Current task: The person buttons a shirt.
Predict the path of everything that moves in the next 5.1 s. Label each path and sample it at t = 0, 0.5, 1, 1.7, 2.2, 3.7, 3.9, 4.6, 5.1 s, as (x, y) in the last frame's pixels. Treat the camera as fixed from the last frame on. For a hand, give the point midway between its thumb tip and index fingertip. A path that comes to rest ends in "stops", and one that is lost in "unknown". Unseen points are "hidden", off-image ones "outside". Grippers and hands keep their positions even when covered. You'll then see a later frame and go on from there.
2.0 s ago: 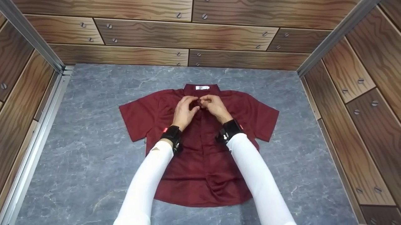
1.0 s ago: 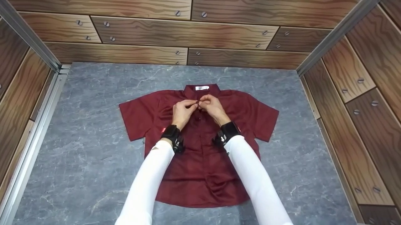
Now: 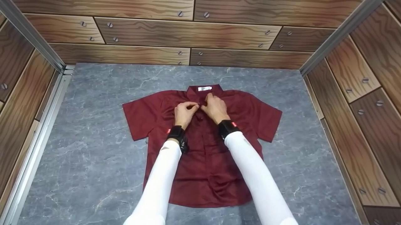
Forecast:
right hand: (210, 107) (213, 105) (217, 105) (224, 109) (218, 108) (211, 108) stops

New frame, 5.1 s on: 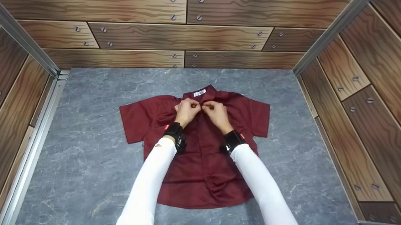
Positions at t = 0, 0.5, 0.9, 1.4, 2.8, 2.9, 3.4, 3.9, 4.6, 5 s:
left hand: (206, 109) (206, 111) (207, 111) (206, 112) (206, 112) (205, 111) (205, 107) (201, 106) (195, 102) (194, 98)
right hand: (209, 109) (210, 110) (211, 111) (211, 111) (210, 110) (209, 109) (209, 109) (214, 107) (209, 103) (210, 98)

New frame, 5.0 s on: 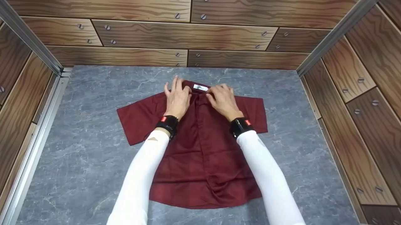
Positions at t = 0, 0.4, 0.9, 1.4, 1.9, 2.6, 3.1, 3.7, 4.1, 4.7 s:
left hand: (197, 97) (198, 103) (198, 115) (193, 116) (191, 116) (200, 120) stops
right hand: (213, 98) (212, 98) (219, 106) (220, 116) unknown

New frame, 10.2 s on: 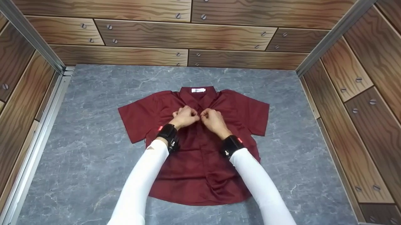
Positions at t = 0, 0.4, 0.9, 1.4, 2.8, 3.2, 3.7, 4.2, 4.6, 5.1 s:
left hand: (203, 122) (204, 122) (204, 123) (204, 111) unknown

